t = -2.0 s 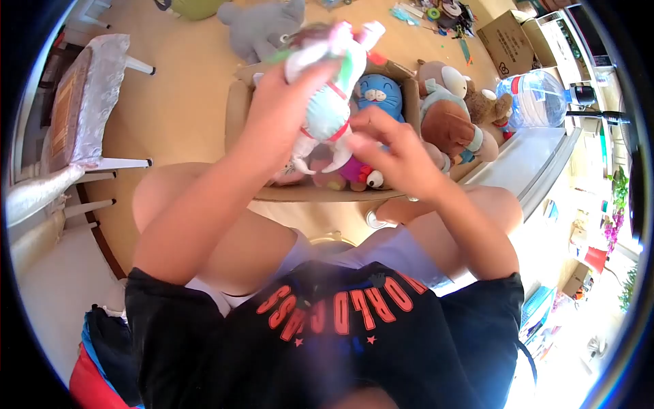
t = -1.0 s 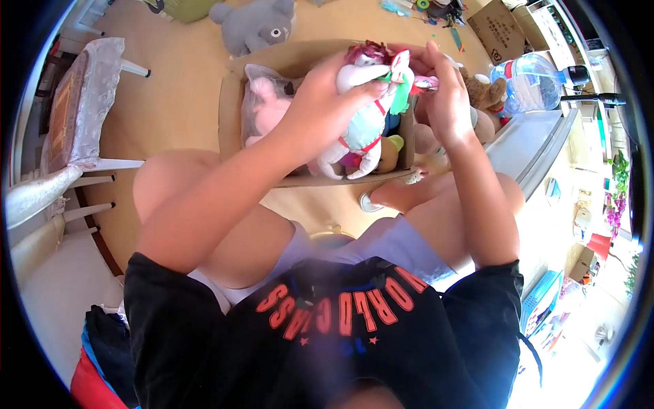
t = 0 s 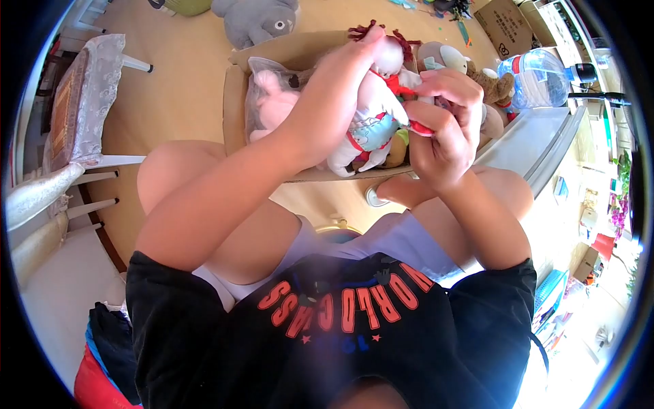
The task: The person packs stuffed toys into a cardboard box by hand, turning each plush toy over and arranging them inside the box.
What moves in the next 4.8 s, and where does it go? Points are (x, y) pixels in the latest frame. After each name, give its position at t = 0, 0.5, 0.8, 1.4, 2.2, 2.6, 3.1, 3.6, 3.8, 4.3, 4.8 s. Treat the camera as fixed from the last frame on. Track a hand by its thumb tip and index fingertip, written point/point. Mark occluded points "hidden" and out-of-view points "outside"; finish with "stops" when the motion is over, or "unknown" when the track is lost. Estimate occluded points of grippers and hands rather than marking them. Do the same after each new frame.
white cloth doll with red yarn hair: (375, 115) (359, 110) (372, 111) (361, 100) (373, 75) (369, 73) (368, 92) (363, 74) (368, 72) (357, 71) (334, 67)
left hand: (368, 42)/(399, 61) (356, 30)/(374, 45) (366, 8)/(410, 37) (325, 8)/(358, 20) (342, 17)/(387, 32) (345, 9)/(396, 11) (333, 27)/(374, 34) (334, 20)/(363, 24) (356, 39)/(350, 27) (345, 29)/(328, 30) (318, 21)/(320, 11)
right hand: (404, 113)/(404, 106) (395, 110)/(383, 91) (413, 104)/(407, 87) (404, 75)/(397, 66) (439, 64)/(445, 41) (405, 115)/(394, 72) (397, 105)/(390, 76) (381, 104)/(389, 53) (395, 82)/(404, 47) (422, 108)/(389, 89) (422, 73)/(408, 108)

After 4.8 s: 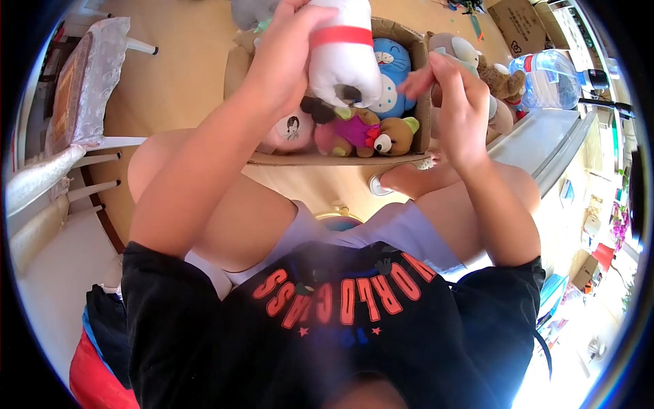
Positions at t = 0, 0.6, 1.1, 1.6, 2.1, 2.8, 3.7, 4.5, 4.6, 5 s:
white cloth doll with red yarn hair: (341, 46) (311, 138) (306, 155) (297, 156) (290, 147) (300, 138) stops
brown teddy bear with birthday hat: (503, 83) (503, 83) (503, 83) (503, 83) (503, 83) (503, 83) (503, 83) (509, 79) (503, 74) outside
pink plush toy in clear plastic bag: (268, 62) (268, 62) (268, 62) (268, 62) (253, 79) (291, 62) stops
left hand: outside (306, 153)/(316, 123) (293, 175)/(296, 153) (302, 152)/(302, 133) (290, 97)/(282, 94) (281, 129)/(295, 110) (383, 116)/(391, 67) (385, 114)/(394, 66) (387, 114)/(395, 65) (411, 25)/(398, 23)
right hand: (433, 57)/(417, 92) (398, 77)/(387, 100) (334, 127)/(326, 132) (315, 162)/(301, 142) (310, 149)/(296, 146) (409, 89)/(397, 78) (506, 91)/(509, 87) (489, 74)/(495, 75) (507, 68)/(509, 70) (531, 21)/(534, 12)

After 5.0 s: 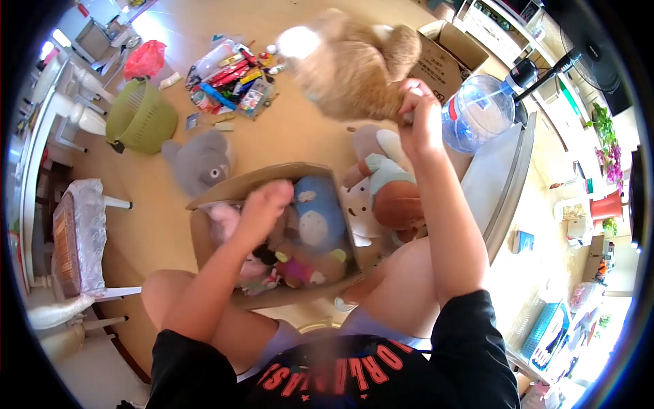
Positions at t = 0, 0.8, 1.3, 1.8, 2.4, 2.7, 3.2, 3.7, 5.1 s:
brown teddy bear with birthday hat: (358, 72) (222, 248) (257, 276) (248, 297) (244, 301) (241, 300) (255, 308) (280, 339) (273, 333)
left hand: (288, 191)/(287, 181) (200, 272)/(203, 226) (226, 279)/(229, 238) (238, 284)/(201, 241) (192, 255)/(201, 224) (188, 234)/(200, 208) (241, 275)/(256, 247) (266, 293)/(296, 281) (282, 300)/(291, 270)
right hand: (402, 106)/(402, 90) (232, 295)/(216, 253) (344, 304)/(359, 224) (263, 312)/(292, 210) (271, 289)/(296, 227) (257, 302)/(279, 248) (252, 292)/(272, 230) (312, 231)/(291, 230) (268, 274)/(265, 255)

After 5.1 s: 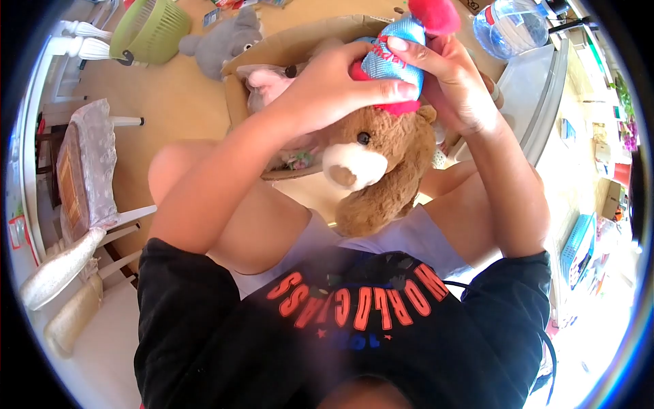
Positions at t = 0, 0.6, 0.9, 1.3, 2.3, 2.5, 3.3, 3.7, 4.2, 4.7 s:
brown teddy bear with birthday hat: (383, 148) (379, 124) (367, 119) (366, 120) (325, 105) (330, 132) (291, 89) (290, 92) (277, 94) (312, 63)
left hand: (407, 85)/(400, 70) (365, 24)/(372, 47) (372, 61)/(367, 52) (368, 46)/(353, 50) outside/(305, 14) (310, 21)/(326, 36) (274, 60)/(268, 54) (321, 141)/(311, 127) (269, 55)/(260, 53) (268, 56)/(284, 54)
right hand: (399, 42)/(383, 35) (420, 21)/(400, 4) (392, 40)/(403, 21) (397, 37)/(384, 30) (331, 115)/(355, 23) (346, 110)/(359, 31) (386, 34)/(368, 32) (316, 87)/(315, 86) (306, 110)/(290, 73) (388, 47)/outside

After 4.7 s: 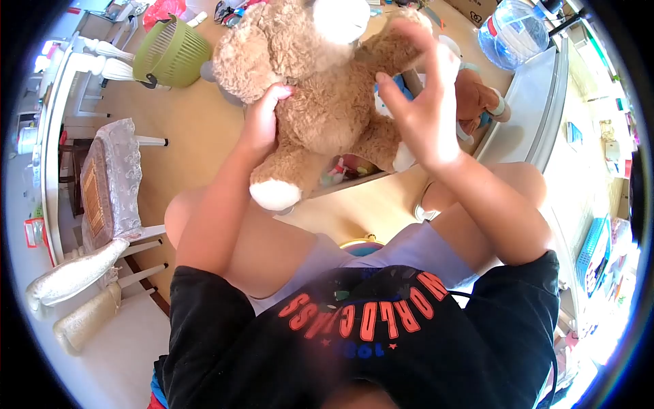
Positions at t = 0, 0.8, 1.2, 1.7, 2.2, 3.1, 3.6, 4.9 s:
brown teddy bear with birthday hat: (323, 92) (318, 98) (356, 103) (359, 102) (354, 101) (347, 127) (346, 135) (358, 131)
left hand: (283, 87)/(298, 85) (265, 46)/(273, 31) (301, 70)/(295, 48) (293, 71)/(286, 39) (287, 64)/(292, 42) (302, 80)/(298, 49) (282, 101)/(282, 62) (315, 84)/(303, 51)
right hand: (384, 76)/(399, 28) (377, 106)/(346, 74) (368, 122)/(356, 98) (366, 103)/(362, 76) (361, 109)/(371, 77) (370, 121)/(363, 102) (373, 117)/(366, 100) (405, 95)/(388, 93)

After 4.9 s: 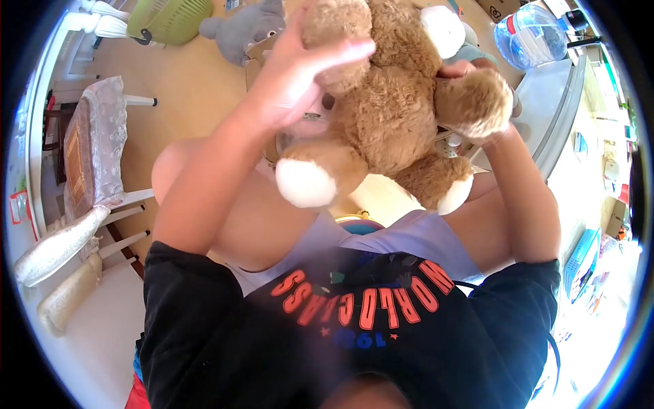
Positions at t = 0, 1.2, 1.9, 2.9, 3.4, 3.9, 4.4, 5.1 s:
brown teddy bear with birthday hat: (386, 97) (384, 86) (375, 57) (330, 94) (312, 112) (363, 95) (340, 98) (315, 117)
left hand: (353, 35)/(338, 1) (353, 38)/(344, 10) (356, 19)/outside (352, 122)/(373, 84) (312, 92)/(283, 69) (330, 111)/(324, 74) (305, 68)/(317, 35) (315, 97)/(331, 63)
right hand: (440, 70)/(418, 64) (435, 92)/(440, 48) (428, 88)/(414, 76) (343, 70)/(330, 72) (339, 91)/(350, 75) (381, 54)/(376, 46) (346, 104)/(359, 49) (320, 124)/(344, 86)

